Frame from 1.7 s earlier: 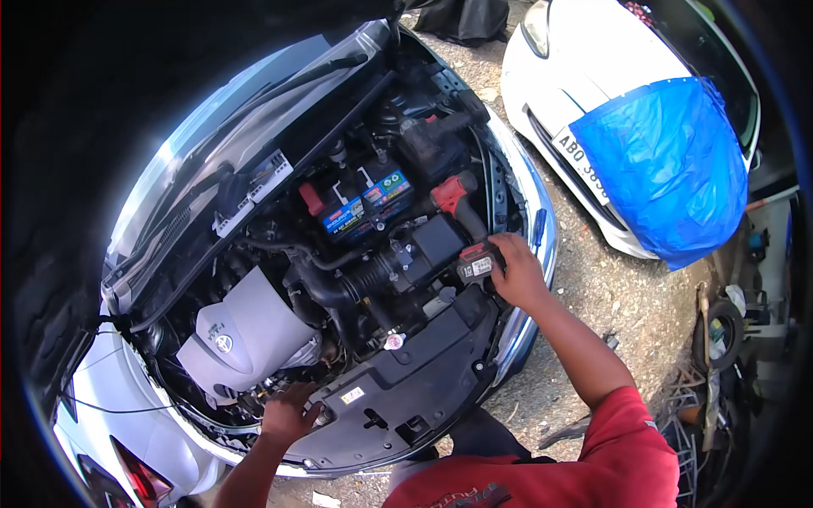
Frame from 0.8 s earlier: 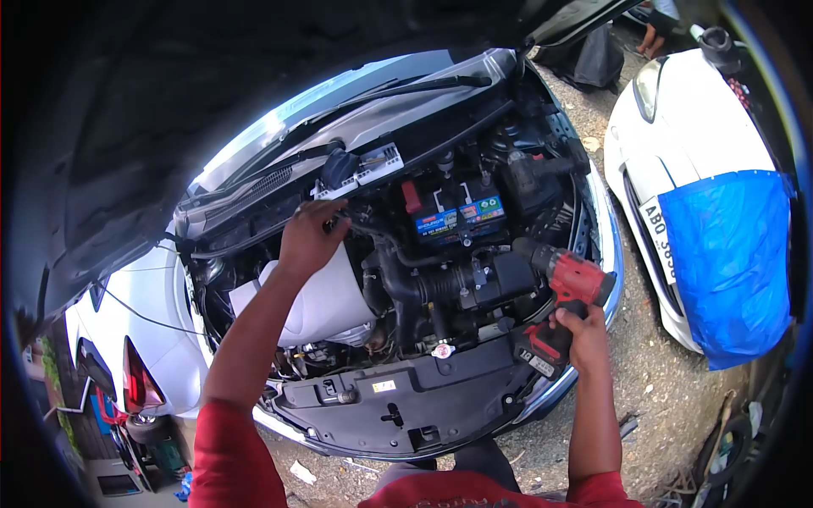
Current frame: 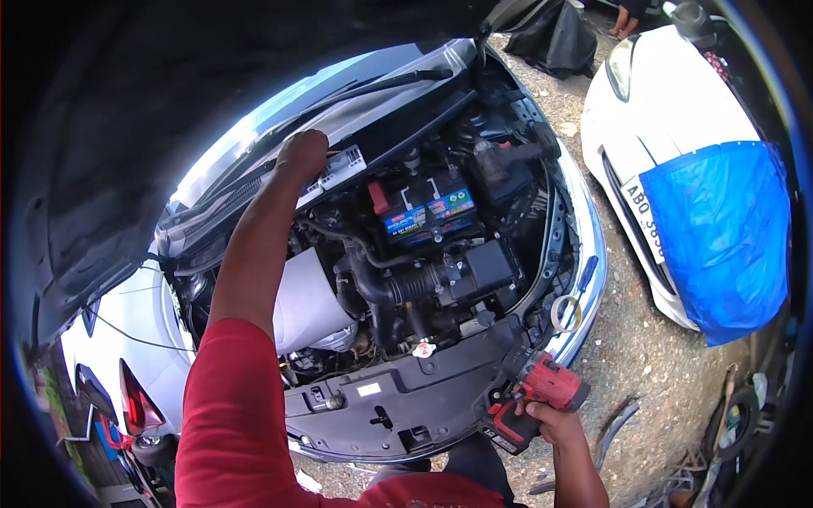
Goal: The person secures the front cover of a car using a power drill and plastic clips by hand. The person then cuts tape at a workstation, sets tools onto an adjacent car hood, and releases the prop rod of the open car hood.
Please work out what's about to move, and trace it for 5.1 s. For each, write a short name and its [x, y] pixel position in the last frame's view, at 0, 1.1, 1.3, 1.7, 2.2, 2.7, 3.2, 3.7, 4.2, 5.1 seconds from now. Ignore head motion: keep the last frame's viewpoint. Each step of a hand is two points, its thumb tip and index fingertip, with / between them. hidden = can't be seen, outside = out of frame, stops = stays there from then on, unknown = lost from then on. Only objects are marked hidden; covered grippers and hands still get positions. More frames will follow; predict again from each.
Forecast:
red and black cordless drill: [539, 391] [367, 461] [354, 476] [327, 491] [316, 492] [317, 498] [306, 498] [304, 496] [301, 494] [329, 477]
gold drill bit: hidden [273, 393] [279, 420] [292, 435] [286, 441] [275, 442] [274, 446] [268, 445] [276, 444] [312, 452]
left hand: [317, 154]/[318, 151] [271, 389]/[274, 389] [277, 416]/[279, 415] [293, 434]/[296, 434] [285, 439]/[288, 436] [276, 442]/[279, 440] [274, 444]/[278, 444] [267, 442]/[272, 442] [274, 442]/[279, 443] [307, 453]/[280, 425]
right hand: [527, 410]/[531, 377] [369, 461]/[366, 438] [359, 473]/[368, 443] [348, 487]/[334, 463] [339, 492]/[321, 469] [336, 496]/[324, 472] [331, 496]/[310, 472] [325, 492]/[307, 470] [324, 492]/[303, 470] [350, 485]/[332, 455]

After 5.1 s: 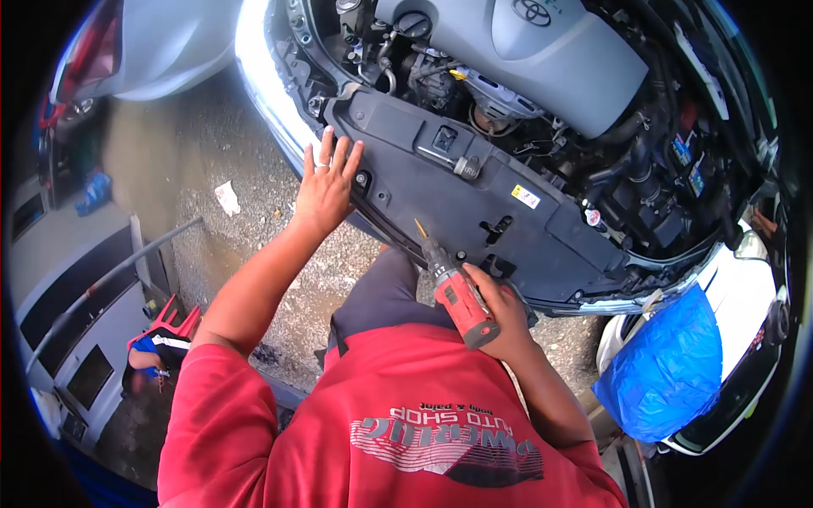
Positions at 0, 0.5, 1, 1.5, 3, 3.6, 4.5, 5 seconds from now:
red and black cordless drill: [462, 300] [426, 266] [403, 242] [382, 232] [390, 227] [384, 224] [392, 229] [397, 228]
gold drill bit: [420, 229] [393, 209] [373, 194] [357, 193] [358, 194] [354, 195] [362, 198] [363, 198]
left hand: [352, 202]/[353, 140] [350, 202]/[397, 142] stops
right hand: [461, 316]/[472, 263] [423, 285]/[433, 235] [403, 258]/[411, 211] [391, 243]/[389, 202] [397, 242]/[391, 201] [384, 241]/[384, 198] [395, 258]/[397, 202] [399, 253]/[396, 202]

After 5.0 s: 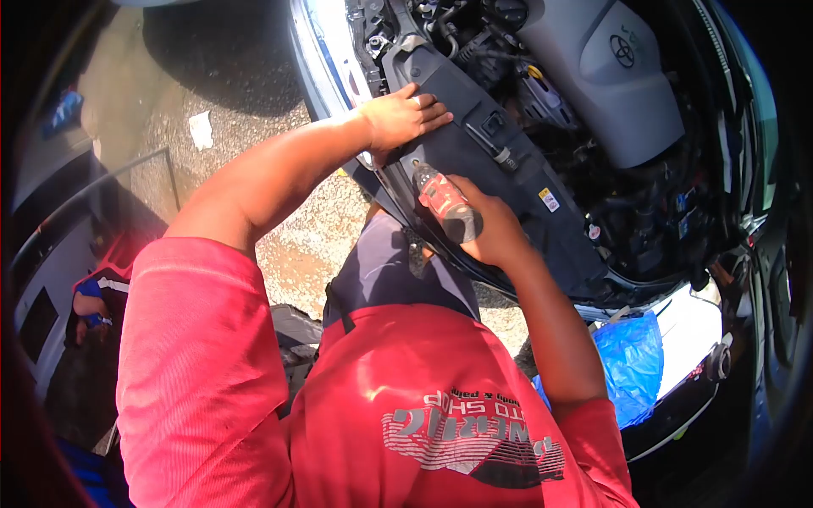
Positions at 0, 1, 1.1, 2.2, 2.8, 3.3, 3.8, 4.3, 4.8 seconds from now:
red and black cordless drill: [446, 203] [444, 197] [444, 198] [524, 296] [526, 301] [553, 310] [589, 288] stops
gold drill bit: [415, 163] [414, 161] [412, 160] [492, 231] [500, 241] [593, 250] hidden hidden hidden
left hand: [376, 161]/[451, 113] [376, 161]/[451, 114] [374, 160]/[449, 112] [391, 170]/[406, 123] [407, 155]/[387, 146] [415, 157]/[365, 138] [421, 140]/[340, 131] [414, 155]/[400, 144] [407, 153]/[359, 138]
right hand: [443, 230]/[451, 176] [442, 224]/[449, 174] [440, 223]/[447, 174] [515, 306]/[531, 266] [521, 309]/[534, 272] [539, 329]/[581, 295] [573, 288]/[608, 293] [573, 280]/[609, 286] [680, 214]/[695, 206]

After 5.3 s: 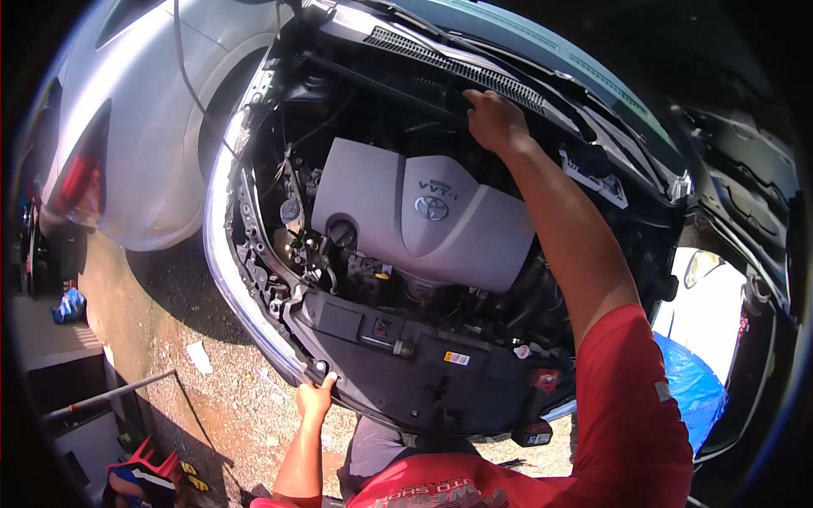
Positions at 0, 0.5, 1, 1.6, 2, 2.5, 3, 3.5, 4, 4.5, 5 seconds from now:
small black plastic clip: hidden hidden [340, 383] [332, 380] [333, 379] [335, 377] [332, 375] [330, 376] [339, 374] [345, 377] [369, 410]
right hand: [470, 110]/[468, 94] [477, 90]/[486, 78] [346, 385]/[341, 380] [335, 382]/[333, 380] [334, 380]/[335, 378] [334, 380]/[339, 377] [336, 378]/[336, 373] [331, 379]/[334, 373] [340, 382]/[343, 373] [344, 381]/[345, 373] [374, 412]/[370, 406]

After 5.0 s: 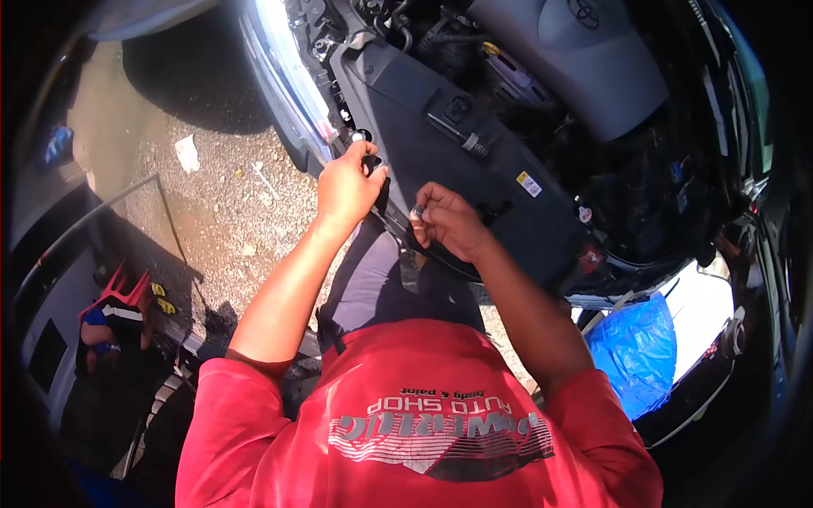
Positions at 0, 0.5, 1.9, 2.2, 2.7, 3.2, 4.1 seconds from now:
stubby screwdriver with ribbed handle: [469, 141] [469, 141] [471, 142] [409, 110] [331, 135] [344, 139] hidden
small black plastic clip: [417, 212] [433, 248] hidden hidden hidden hidden hidden
left hand: [381, 169]/[370, 155] [428, 251]/[432, 243] [469, 148]/[482, 141] [428, 132]/[426, 113] [315, 140]/[323, 125] [335, 136]/[339, 124] [362, 158]/[359, 132]
right hand: [422, 217]/[421, 206] [441, 250]/[432, 244] [478, 264]/[475, 257] [470, 260]/[467, 256] [369, 217]/[383, 174] stops

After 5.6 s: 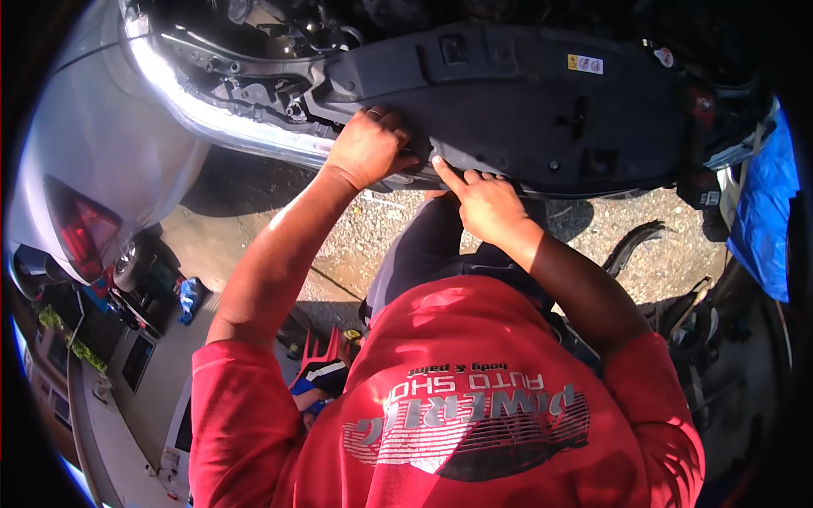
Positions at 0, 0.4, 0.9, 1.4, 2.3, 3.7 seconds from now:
right hand: [463, 202]/[441, 163] [458, 199]/[441, 164] [454, 189]/[444, 159] [436, 160]/[438, 146] [428, 149]/[429, 142] [427, 153]/[433, 145]

